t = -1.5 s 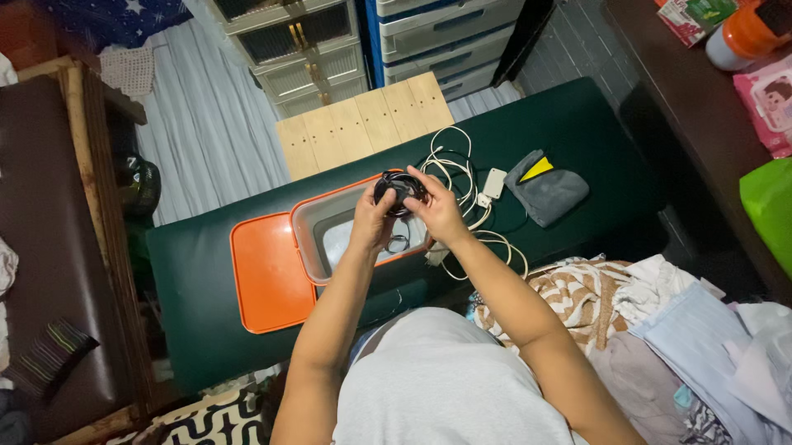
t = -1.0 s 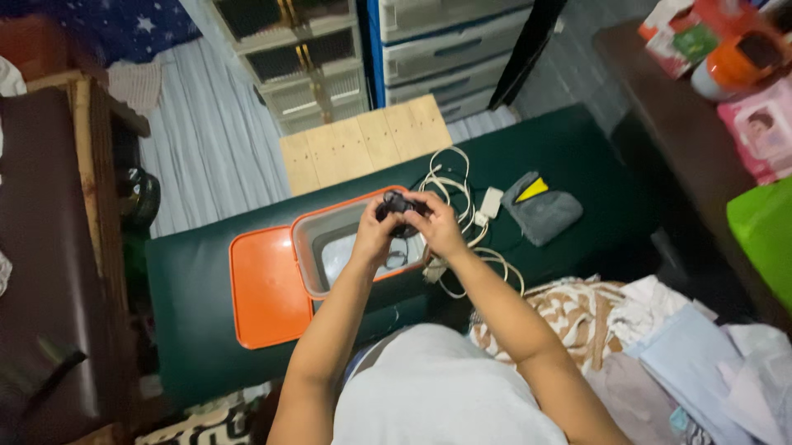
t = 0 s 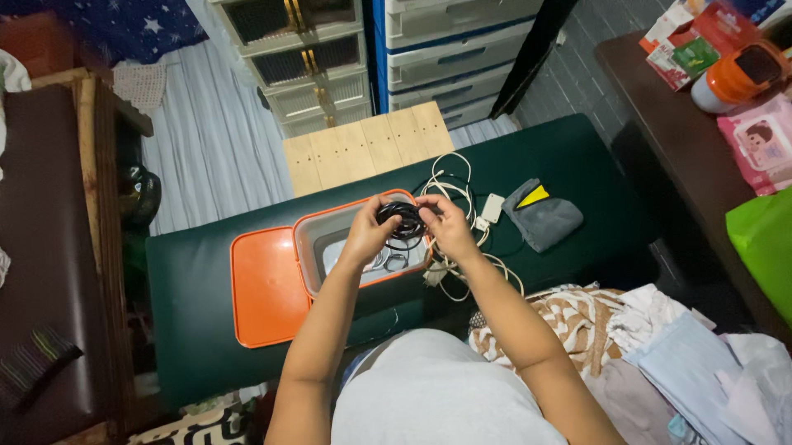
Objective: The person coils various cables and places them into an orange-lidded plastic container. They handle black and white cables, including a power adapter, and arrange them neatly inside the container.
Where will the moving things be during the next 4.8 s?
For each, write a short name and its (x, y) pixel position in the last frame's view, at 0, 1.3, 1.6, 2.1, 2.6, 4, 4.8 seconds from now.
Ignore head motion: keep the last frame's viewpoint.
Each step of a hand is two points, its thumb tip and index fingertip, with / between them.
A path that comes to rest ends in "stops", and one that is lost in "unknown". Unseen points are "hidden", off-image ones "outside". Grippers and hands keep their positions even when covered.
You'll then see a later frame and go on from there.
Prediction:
black cable: (402, 222) (413, 228) (412, 229) (403, 217) (417, 223) (413, 208) (393, 201)
left hand: (400, 219)/(396, 207) (404, 207)/(409, 203) (398, 202)/(408, 206) (376, 195)/(382, 192) (406, 205)/(415, 195) (392, 197)/(401, 179) (370, 186)/(365, 159)
right hand: (421, 211)/(416, 202) (428, 229)/(423, 202) (430, 222)/(425, 214) (449, 209)/(451, 216) (421, 220)/(423, 198) (458, 173)/(467, 175) (417, 211)/(415, 205)

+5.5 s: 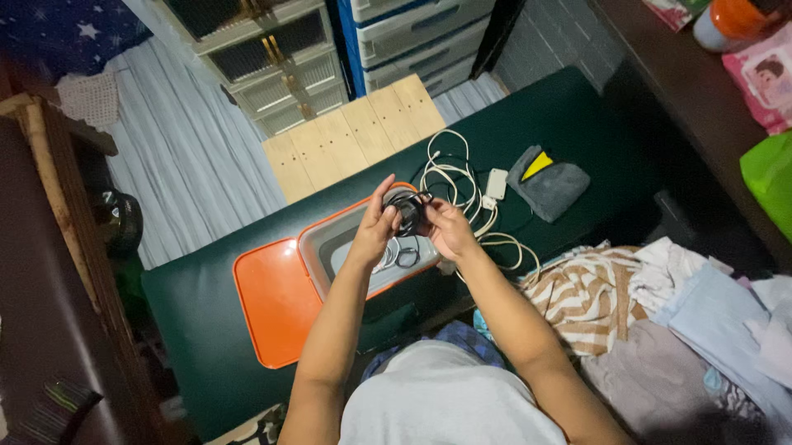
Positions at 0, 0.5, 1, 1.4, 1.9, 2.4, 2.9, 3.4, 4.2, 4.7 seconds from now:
black cable: (410, 211) (411, 210) (418, 212) (396, 202) (384, 205) (393, 205) (400, 212) (407, 222) (374, 228) (349, 228)
left hand: (395, 206)/(392, 177) (399, 204)/(399, 182) (407, 211)/(407, 188) (389, 199)/(384, 176) (360, 192)/(360, 173) (372, 197)/(377, 180) (381, 202)/(386, 191) (397, 209)/(402, 202) (373, 247)/(361, 220) (342, 240)/(332, 228)
right hand: (429, 206)/(422, 201) (436, 201)/(414, 207) (418, 221)/(415, 215) (407, 219)/(414, 189) (389, 233)/(397, 231) (400, 228)/(398, 212) (430, 201)/(417, 194) (425, 205)/(415, 205) (386, 220)/(388, 220) (353, 225)/(357, 217)

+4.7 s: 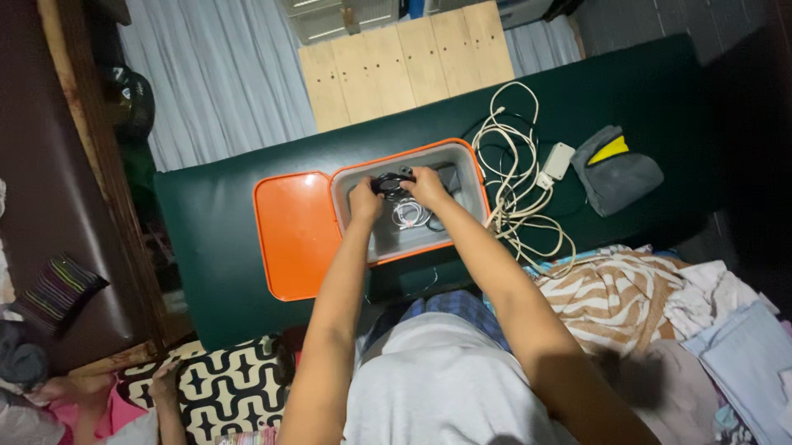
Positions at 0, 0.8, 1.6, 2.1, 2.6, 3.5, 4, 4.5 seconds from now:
black cable: (392, 184) (398, 190) (405, 185) (426, 195) stops
white charger with cream cable: (507, 220) (507, 220) (507, 220) (507, 220) (507, 220) (507, 220) (520, 249) (633, 227)
left hand: (382, 195)/(374, 181) (390, 200)/(384, 184) (402, 206)/(388, 185) (410, 191)/(403, 177) (495, 215)/(495, 208) (527, 192)/(521, 182) (531, 195)/(527, 174) (538, 183)/(543, 161)
right hand: (399, 183)/(405, 176) (405, 188)/(416, 185) (423, 178)/(425, 171) (499, 179)/(498, 173) (547, 198)/(547, 195) (527, 257)/(526, 253) (519, 260)/(515, 251) (640, 249)/(648, 216)

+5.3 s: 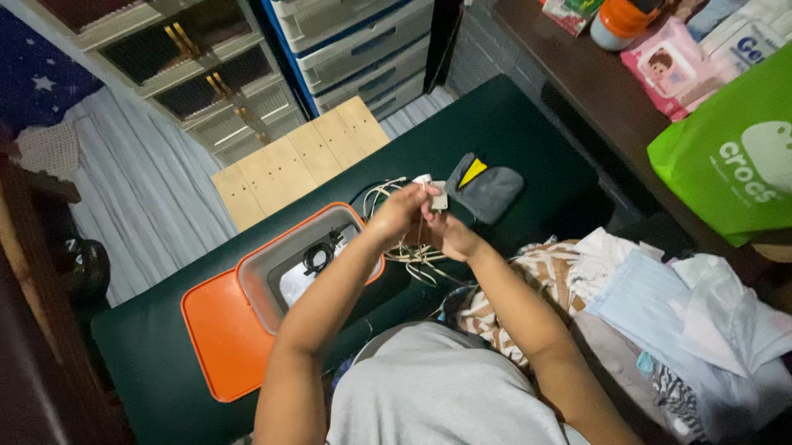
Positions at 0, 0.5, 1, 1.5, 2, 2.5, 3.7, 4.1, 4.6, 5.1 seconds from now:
white charger with cream cable: (422, 198) (409, 205) (394, 202) (406, 210) (379, 210) (394, 230) (384, 222) (367, 207) (373, 218) (382, 227)
left hand: (424, 192)/(436, 197) (398, 196)/(412, 204) (375, 183)/(411, 186) (386, 209)/(419, 224) (349, 198)/(390, 194) (383, 232)/(410, 246) (352, 210)/(397, 219) (372, 210)/(387, 203) (375, 216)/(390, 215) (381, 225)/(387, 243)
right hand: (434, 218)/(418, 213) (448, 200)/(445, 204) (403, 245)/(392, 238) (414, 210)/(424, 213) (399, 248)/(392, 255) (399, 228)/(412, 227) (400, 203)/(419, 200) (380, 233)/(381, 227) (382, 253)/(381, 246) (393, 224)/(388, 213)

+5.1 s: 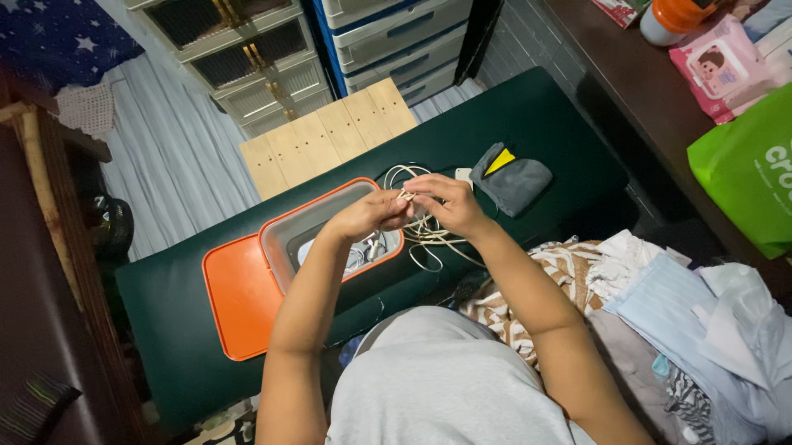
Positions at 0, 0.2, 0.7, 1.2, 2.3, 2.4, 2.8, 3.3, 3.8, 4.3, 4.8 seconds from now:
white charger with cream cable: (403, 200) (403, 198) (405, 193) (395, 189) (403, 178) (404, 179) (403, 166) (405, 168) (398, 181) (405, 184) (385, 192)
left hand: (403, 198)/(407, 217) (397, 189)/(408, 214) (402, 186)/(400, 196) (399, 183)/(388, 179) (407, 155)/(397, 151) (408, 160)/(398, 154) (387, 158)/(382, 149) (401, 157)/(400, 144) (403, 150)/(394, 143) (398, 156)/(395, 155) (375, 168)/(376, 161)
right hand: (415, 197)/(412, 186) (412, 196)/(410, 188) (409, 180)/(408, 172) (407, 196)/(398, 179) (412, 169)/(406, 146) (413, 168)/(405, 148) (415, 154)/(414, 133) (412, 163)/(411, 149) (412, 162)/(413, 155) (409, 167)/(407, 156) (389, 184)/(385, 162)

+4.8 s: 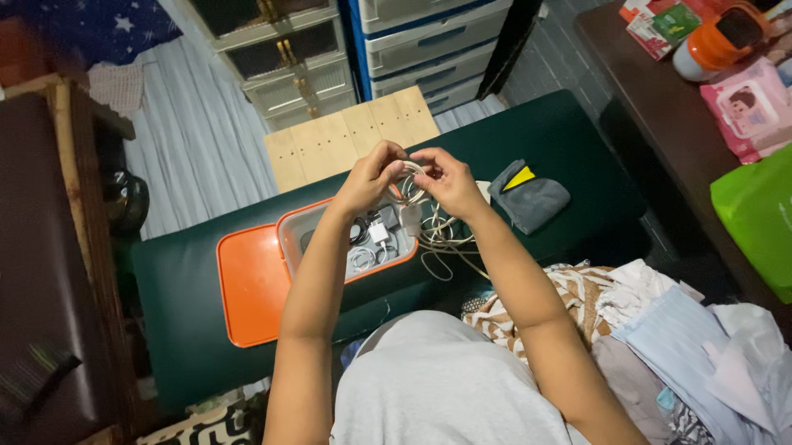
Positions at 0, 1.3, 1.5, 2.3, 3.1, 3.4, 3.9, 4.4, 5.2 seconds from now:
white charger with cream cable: (410, 188) (333, 216) (332, 221) (320, 228) (355, 207) (365, 199) (347, 201) (350, 198) (348, 206)
left hand: (403, 163)/(405, 156) (307, 210)/(309, 204) (308, 223)/(314, 216) (301, 221)/(305, 221) (346, 189)/(342, 184) (356, 197)/(355, 186) (339, 196)/(338, 185) (351, 206)/(344, 182) (340, 193)/(337, 195)
right hand: (414, 180)/(413, 159) (366, 241)/(370, 224) (360, 234)/(364, 225) (352, 247)/(353, 232) (353, 231)/(357, 199) (375, 207)/(372, 203) (353, 221)/(353, 212) (363, 208)/(363, 198) (358, 212)/(354, 210)

